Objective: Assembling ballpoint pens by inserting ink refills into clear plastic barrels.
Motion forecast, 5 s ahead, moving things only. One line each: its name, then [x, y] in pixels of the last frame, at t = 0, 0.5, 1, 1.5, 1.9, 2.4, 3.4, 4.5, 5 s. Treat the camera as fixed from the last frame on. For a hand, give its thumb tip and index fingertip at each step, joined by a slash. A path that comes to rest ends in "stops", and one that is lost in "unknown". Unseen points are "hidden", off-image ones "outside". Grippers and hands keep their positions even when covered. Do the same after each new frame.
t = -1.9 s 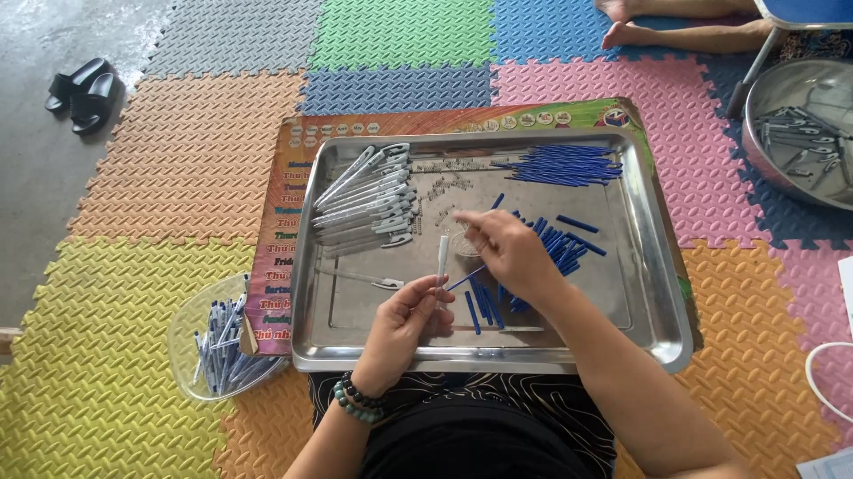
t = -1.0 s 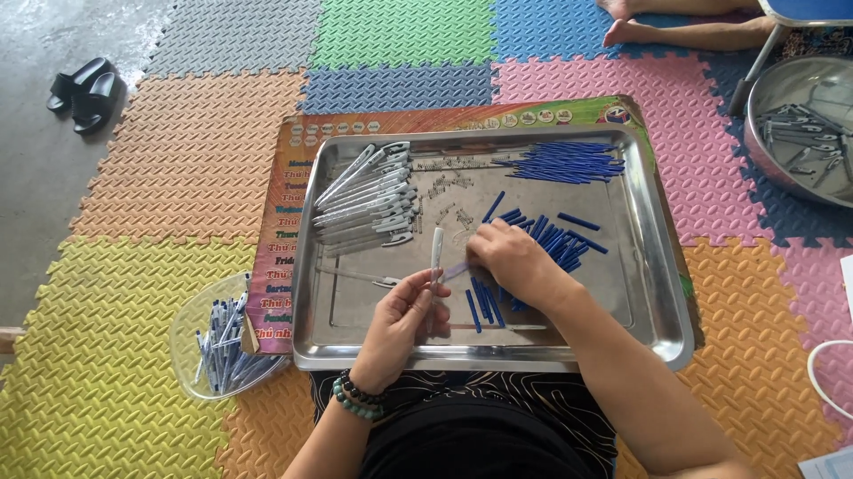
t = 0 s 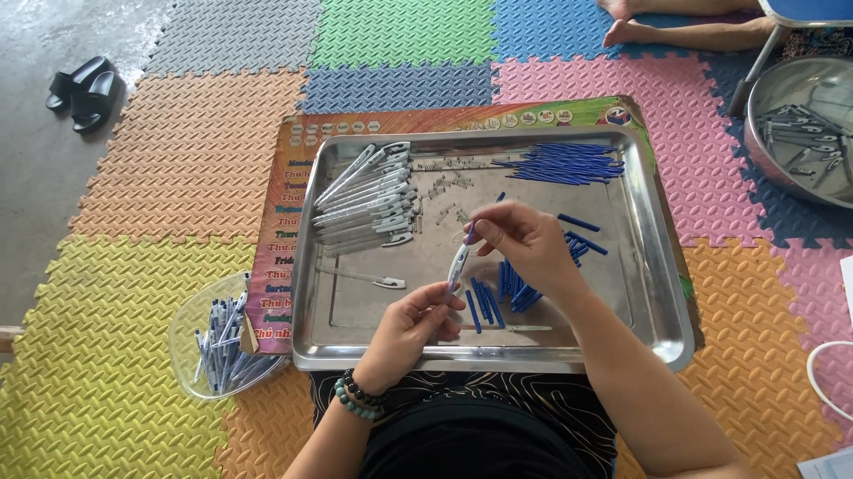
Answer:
clear pen barrel with white clip: [449, 286] [448, 284] [449, 285] [453, 287] [457, 290] [454, 289] [455, 290] [451, 282] [415, 274]
short blue pen plunger: hidden hidden [487, 224] [482, 244] [490, 234] [483, 233] [483, 239] [475, 240] [320, 244]
left hand: [443, 308]/[455, 283] [442, 305]/[453, 280] [443, 306]/[452, 281] [444, 310]/[453, 284] [446, 312]/[455, 287] [445, 310]/[454, 286] [447, 310]/[457, 287] [442, 306]/[450, 282] [410, 308]/[412, 275]
right hand: [481, 226]/[474, 214] [509, 227]/[507, 229] [493, 223]/[483, 220] [486, 237]/[474, 233] [490, 233]/[490, 213] [494, 222]/[485, 214] [495, 230]/[483, 222] [478, 238]/[468, 240] [479, 232]/[479, 227]

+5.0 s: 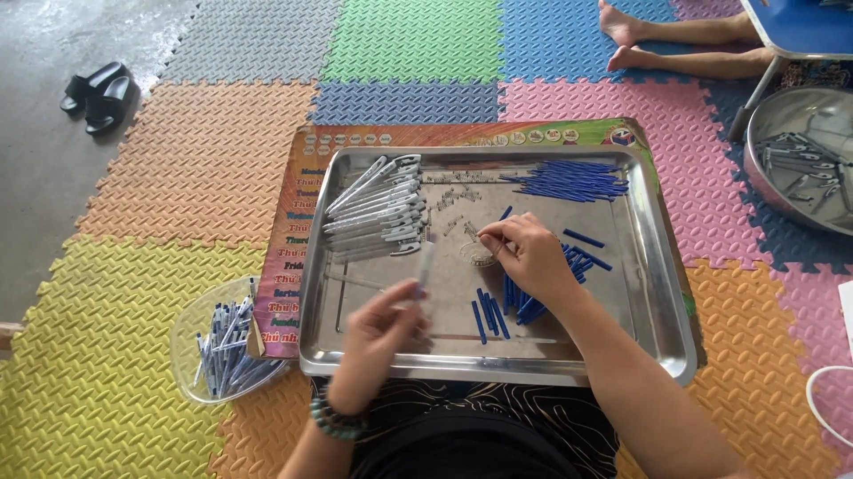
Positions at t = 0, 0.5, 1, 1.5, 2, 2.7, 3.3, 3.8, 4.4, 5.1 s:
clear pen barrel with white clip: [421, 282] [186, 282] hidden hidden hidden hidden hidden hidden hidden hidden
short blue pen plunger: [328, 249] [201, 249] hidden hidden hidden hidden hidden hidden hidden hidden
clear pen barrel with white clip: [363, 282] [363, 282] [363, 282] [387, 285] [449, 293] [449, 292] [445, 297] [442, 294] [446, 298] [437, 297]
thin blue ink refill: hidden hidden hidden hidden hidden hidden hidden [519, 211] [483, 243] hidden
left hand: [415, 315]/[418, 282] [183, 301]/[181, 287] [216, 282]/[206, 261] [376, 290]/[388, 283] [447, 314]/[452, 295] [446, 314]/[454, 296] [444, 312]/[450, 290] [440, 309]/[444, 284] [442, 312]/[450, 288] [437, 311]/[441, 282]
right hand: [485, 242]/[484, 237] [471, 245]/[471, 241] [482, 233]/[473, 222] [483, 233]/[484, 222] [473, 256]/[464, 247] [478, 268]/[457, 253] [568, 200]/[574, 196] [536, 205]/[528, 199] [506, 228]/[498, 223] [514, 238]/[509, 231]

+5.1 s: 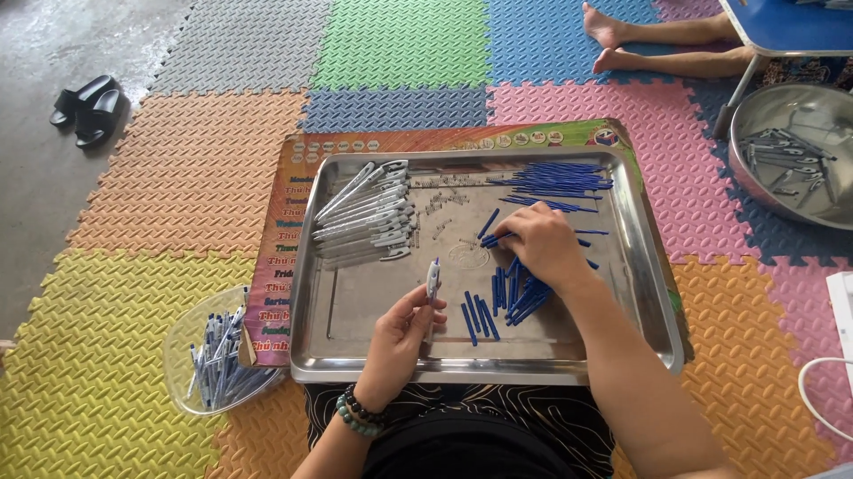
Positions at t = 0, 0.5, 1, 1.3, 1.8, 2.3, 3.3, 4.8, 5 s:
short blue pen plunger: [497, 238] [495, 242] [472, 237] [481, 227] [481, 234] [475, 241] [475, 249] [461, 261] [462, 261]
left hand: [431, 314]/[434, 286] [432, 317]/[434, 286] [431, 308]/[434, 277] [429, 311]/[432, 281] [420, 303]/[422, 274] [424, 307]/[430, 276] [438, 320]/[442, 291] [432, 313]/[438, 286] [432, 313]/[438, 285]
right hand: [505, 241]/[500, 234] [505, 245]/[498, 236] [467, 243]/[458, 238] [480, 232]/[474, 226] [478, 242]/[478, 230] [478, 238]/[472, 234] [477, 247]/[478, 229] [469, 262]/[457, 257] [469, 262]/[458, 260]

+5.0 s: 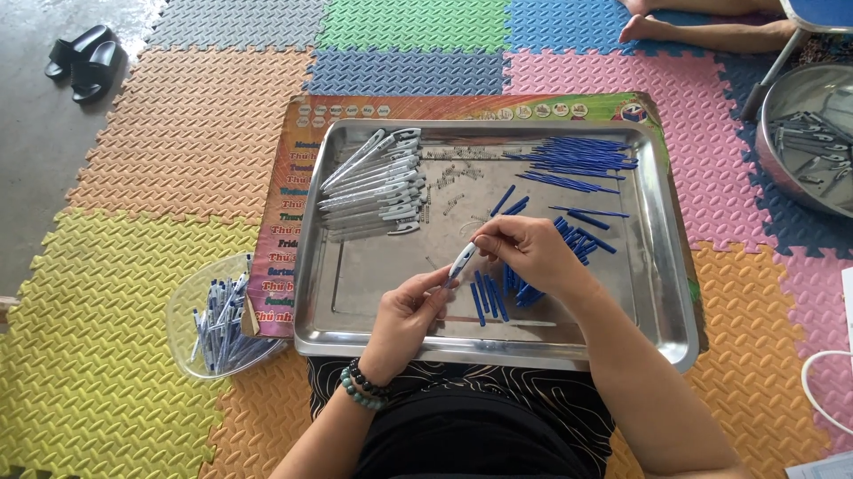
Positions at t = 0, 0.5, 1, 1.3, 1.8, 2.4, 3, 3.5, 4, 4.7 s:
clear pen barrel with white clip: [448, 281] [448, 281] [449, 285] [452, 285] [403, 270] hidden hidden hidden hidden hidden
clear pen barrel with white clip: hidden hidden hidden hidden hidden hidden hidden hidden [460, 246] [483, 277]
left hand: [443, 293]/[451, 264] [443, 294]/[451, 267] [446, 295]/[454, 269] [446, 296]/[454, 271] [398, 287]/[397, 249] [194, 291]/[174, 272] [357, 215]/[371, 193] [357, 218]/[369, 212] [455, 258]/[460, 235] [477, 296]/[483, 271]
right hand: [485, 242]/[473, 240] [477, 237]/[470, 244] [479, 235]/[481, 261] [481, 232]/[484, 262] [484, 218]/[486, 222] [437, 265]/[439, 261] [457, 242]/[446, 232] [474, 223]/[470, 210] [509, 202]/[511, 188] [492, 234]/[490, 220]

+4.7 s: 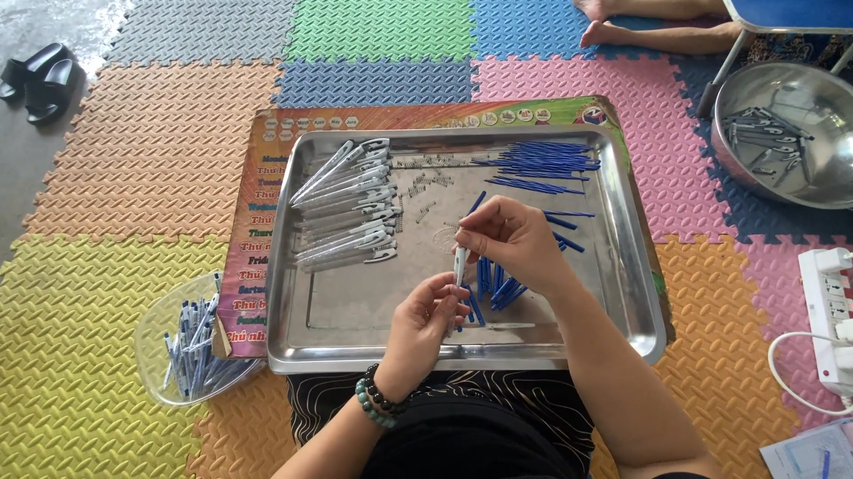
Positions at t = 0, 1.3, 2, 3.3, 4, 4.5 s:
clear pen barrel with white clip: [458, 281] [456, 263] [457, 264] [442, 268] [446, 271] [439, 261]
left hand: [453, 300]/[459, 275] [451, 268]/[465, 252] [456, 268]/[462, 248] [450, 264]/[455, 232] [450, 275]/[458, 243] [443, 262]/[451, 223]
right hand: [465, 238]/[462, 224] [486, 217]/[481, 215] [484, 209]/[479, 209] [496, 204]/[492, 200] [474, 214]/[466, 212] [480, 207]/[471, 173]

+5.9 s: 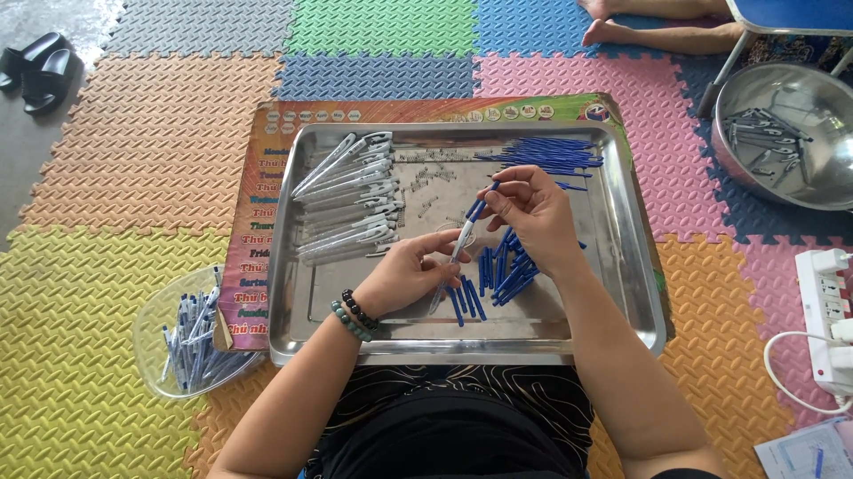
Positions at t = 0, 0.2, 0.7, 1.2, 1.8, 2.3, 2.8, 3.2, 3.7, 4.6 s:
short blue pen plunger: [485, 201] [484, 204] [479, 208] [482, 213] [483, 219] [484, 217] [483, 217] [479, 219] hidden hidden
left hand: [452, 271]/[460, 230] [453, 271]/[461, 231] [452, 265]/[460, 230] [455, 269]/[465, 238] [453, 271]/[469, 244] [454, 270]/[468, 241] [455, 272]/[468, 242] [454, 270]/[466, 240] [452, 266]/[463, 240] [444, 271]/[461, 248]
right hand: [493, 195]/[497, 177] [486, 202]/[491, 181] [488, 203]/[485, 190] [489, 206]/[484, 192] [492, 212]/[486, 202] [494, 211]/[488, 200] [494, 210]/[489, 199] [491, 211]/[481, 206] [486, 222]/[478, 219] [490, 228]/[476, 226]

